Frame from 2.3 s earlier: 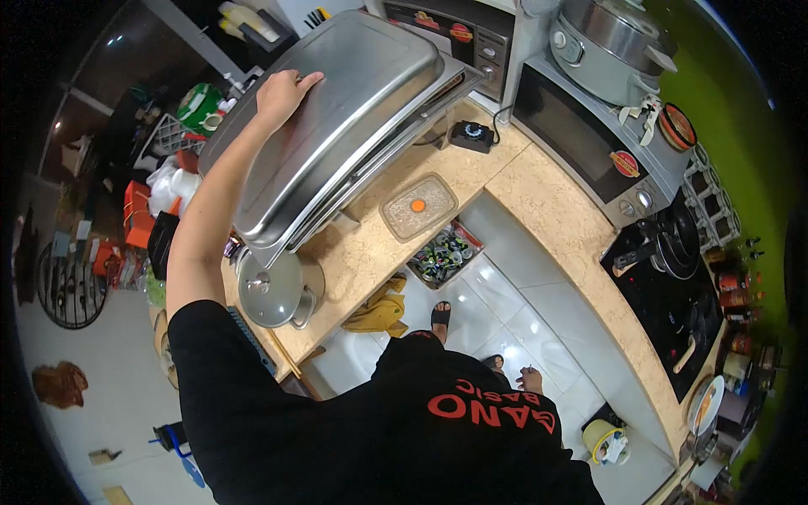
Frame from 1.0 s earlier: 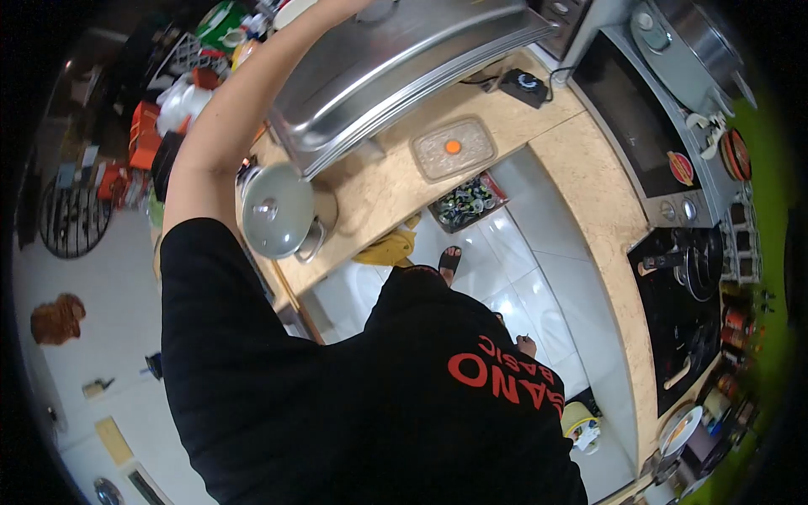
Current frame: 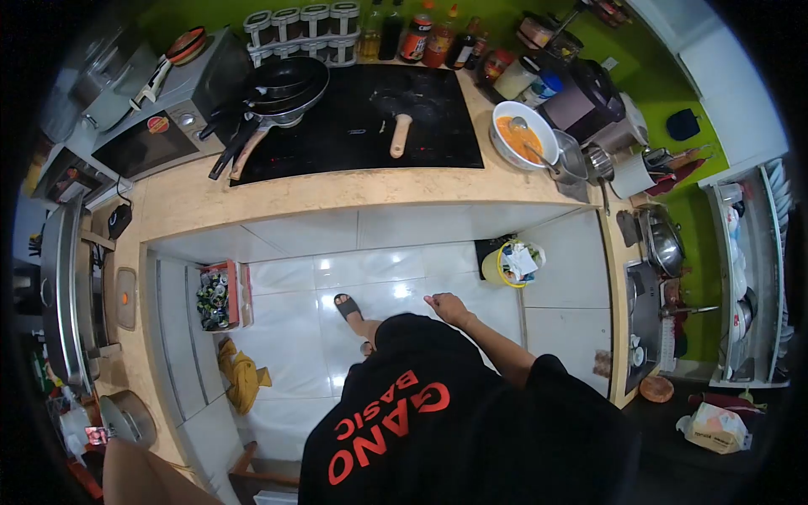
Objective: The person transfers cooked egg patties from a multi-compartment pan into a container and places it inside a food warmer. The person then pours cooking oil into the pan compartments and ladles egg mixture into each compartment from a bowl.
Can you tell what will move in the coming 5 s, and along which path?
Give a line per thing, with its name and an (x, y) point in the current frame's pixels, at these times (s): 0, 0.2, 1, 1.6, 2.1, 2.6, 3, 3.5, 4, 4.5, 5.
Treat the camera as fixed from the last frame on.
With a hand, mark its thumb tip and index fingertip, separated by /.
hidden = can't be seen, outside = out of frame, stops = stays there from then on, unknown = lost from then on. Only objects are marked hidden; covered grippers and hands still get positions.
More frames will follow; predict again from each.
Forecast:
small metal spoon: hidden hidden (461, 90) (444, 96) (451, 97) (534, 112) (450, 89) (434, 105) (374, 129) (317, 157) (313, 159)
left hand: (151, 471)/(123, 444) outside/(123, 484) (370, 361)/(372, 364) (353, 347)/(357, 351) (345, 342)/(350, 347) (352, 188)/(349, 191) (403, 131)/(401, 137) (377, 105)/(373, 112) (329, 160)/(328, 159) (311, 185)/(309, 182) (378, 119)/(371, 134)
right hand: (424, 302)/(435, 307) (432, 295)/(451, 294) (472, 78)/(469, 80) (455, 77)/(449, 82) (478, 87)/(470, 89) (532, 99)/(527, 97) (457, 73)/(452, 78) (428, 89)/(422, 85) (336, 154)/(332, 127) (336, 145)/(325, 126) (360, 20)/(383, 17)

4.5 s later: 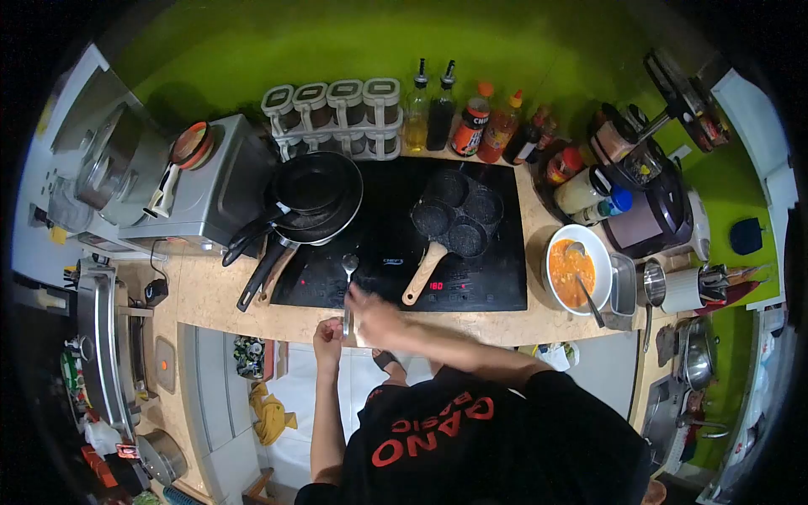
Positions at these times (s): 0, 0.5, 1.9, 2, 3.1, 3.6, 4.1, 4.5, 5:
four-compartment pan with wooden handle: (457, 213) (451, 214) (477, 255) (485, 272) (497, 316) (490, 318) (473, 322) (468, 321) (450, 310)
glass bottle of yellow cooking oil: (417, 120) (415, 117) (593, 257) (587, 289) (566, 271) (564, 250) (570, 254) (578, 253) (555, 306)
left hand: (341, 327)/(339, 323) (410, 282)/(404, 290) (476, 350)/(468, 360) (482, 368)/(474, 378) (504, 414)/(495, 417) (498, 416)/(489, 422) (479, 416)/(470, 427) (475, 415)/(466, 427) (464, 409)/(456, 421)
right hand: (363, 310)/(352, 284) (398, 113)/(428, 106) (606, 260)/(591, 218) (581, 312)/(569, 270) (554, 338)/(543, 299) (556, 313)/(540, 269) (563, 310)/(547, 268) (568, 313)/(556, 270) (549, 361)/(536, 325)

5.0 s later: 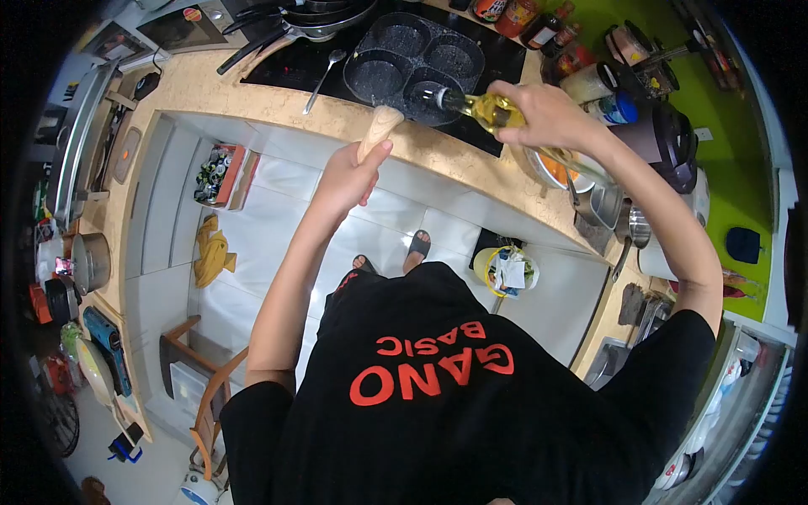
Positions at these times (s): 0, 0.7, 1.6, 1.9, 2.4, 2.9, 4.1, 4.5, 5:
four-compartment pan with wooden handle: (414, 67) (374, 67) (411, 61) (414, 49) (375, 66) (353, 81) (463, 175) (491, 168) (525, 146)
glass bottle of yellow cooking oil: (530, 133) (511, 145) (519, 118) (534, 18) outside outside hidden hidden hidden
metal ladle with dark handle: (569, 183) (569, 183) (569, 183) (569, 183) (569, 183) (569, 183) (569, 183) (592, 151) (612, 179)
left hand: (390, 144)/(377, 170) (354, 153)/(350, 175) (366, 121)/(350, 152) (375, 119)/(364, 146) (368, 142)/(366, 166) (363, 156)/(361, 172) (425, 264)/(420, 282) (475, 267)/(471, 283) (513, 242)/(511, 260)
right hand: (509, 130)/(500, 86) (476, 143)/(474, 95) (506, 106)/(519, 74) (527, 14)/outside outside outside (581, 195)/(596, 193) (611, 158)/(609, 157) (638, 190)/(632, 187)

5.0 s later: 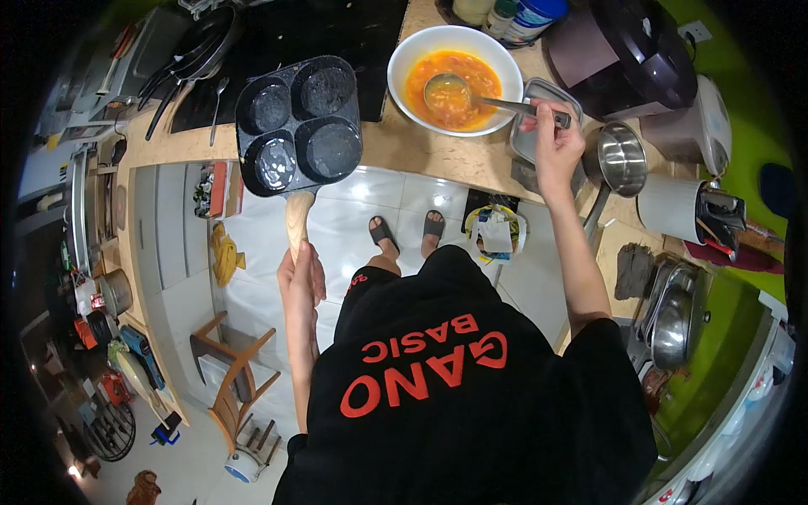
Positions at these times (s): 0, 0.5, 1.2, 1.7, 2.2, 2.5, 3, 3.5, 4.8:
four-compartment pan with wooden handle: (298, 125) (313, 97) (342, 87) (354, 89) (350, 89) (350, 90) (321, 96) (327, 104) (339, 105)
metal ladle with dark handle: (492, 102) (513, 104) (540, 83) (537, 5) (466, 30) (484, 33) (490, 78) (514, 99) (456, 35)
left hand: (301, 241)/(315, 258) (300, 210)/(312, 229) (314, 183)/(319, 205) (328, 181)/(329, 205) (322, 188)/(326, 213) (317, 192)/(322, 215) (295, 200)/(301, 221) (299, 202)/(305, 223) (312, 201)/(315, 226)
right hand: (543, 106)/(535, 104) (522, 121)/(525, 115) (600, 55)/(589, 64) outside (473, 45)/(473, 38) (541, 39)/(537, 38) (509, 84)/(511, 79) (561, 74)/(552, 83) outside

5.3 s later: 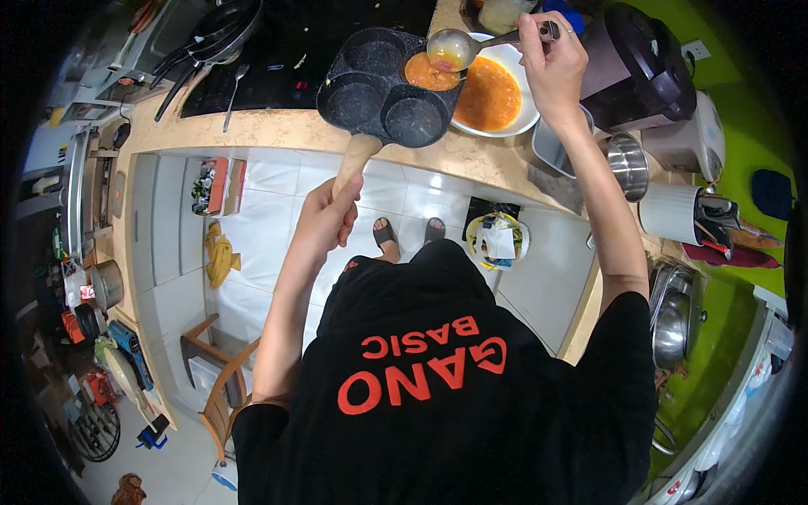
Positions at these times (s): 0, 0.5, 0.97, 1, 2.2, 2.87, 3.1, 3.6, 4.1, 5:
four-compartment pan with wooden handle: (390, 86) (393, 79) (392, 66) (389, 65) (371, 60) (393, 54) (399, 57) (394, 55) (389, 53) (384, 62)
metal ladle with dark handle: (495, 40) (511, 27) (503, 25) (501, 25) (501, 113) (551, 76) (553, 45) (473, 55) (523, 52) (528, 104)
left hand: (360, 174)/(357, 203) (359, 166)/(357, 194) (358, 151)/(356, 180) (358, 150)/(356, 178) (342, 146)/(344, 169) (367, 132)/(364, 156) (375, 130)/(371, 157) (375, 126)/(371, 156) (365, 129)/(365, 157) (352, 144)/(352, 168)
right hand: (525, 16)/(528, 25) (579, 3)/(571, 9) outside/(559, 1) (568, 0)/(559, 4) (542, 107)/(533, 112) (617, 55)/(605, 61) (636, 16)/(622, 21) (495, 67)/(502, 62) (597, 87)/(592, 85) (585, 82)/(572, 91)

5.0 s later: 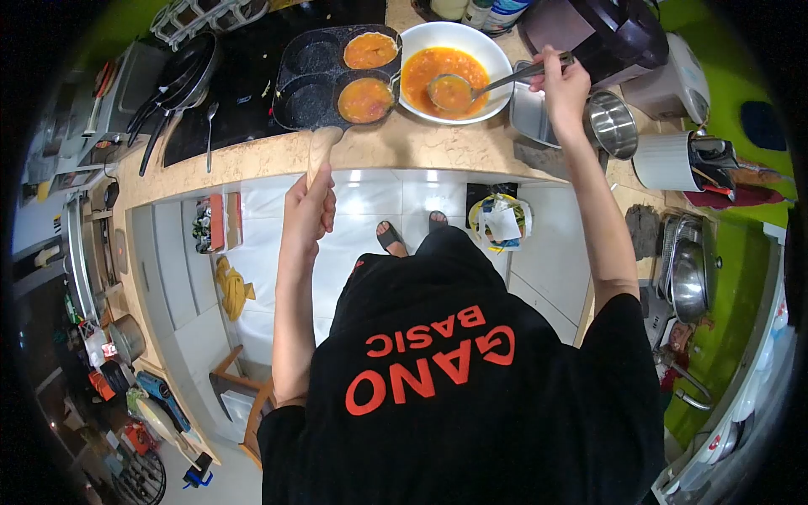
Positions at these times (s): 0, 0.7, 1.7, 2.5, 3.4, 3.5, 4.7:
four-compartment pan with wooden handle: (338, 76) (353, 72) (342, 54) (331, 77) (388, 84) (393, 86) (326, 121)
metal ladle with dark handle: (495, 83) (446, 24) (531, 55) (478, 93) outside outside (492, 59)
left hand: (325, 164)/(331, 186) (340, 149)/(345, 174) (331, 140)/(340, 164) (311, 184)/(323, 203) (364, 182)/(366, 208) (367, 184)/(368, 210) (311, 227)/(321, 245)
right hand: (547, 48)/(537, 60) outside (565, 62)/(556, 60) (529, 64)/(515, 76) outside outside (493, 64)/(494, 54)

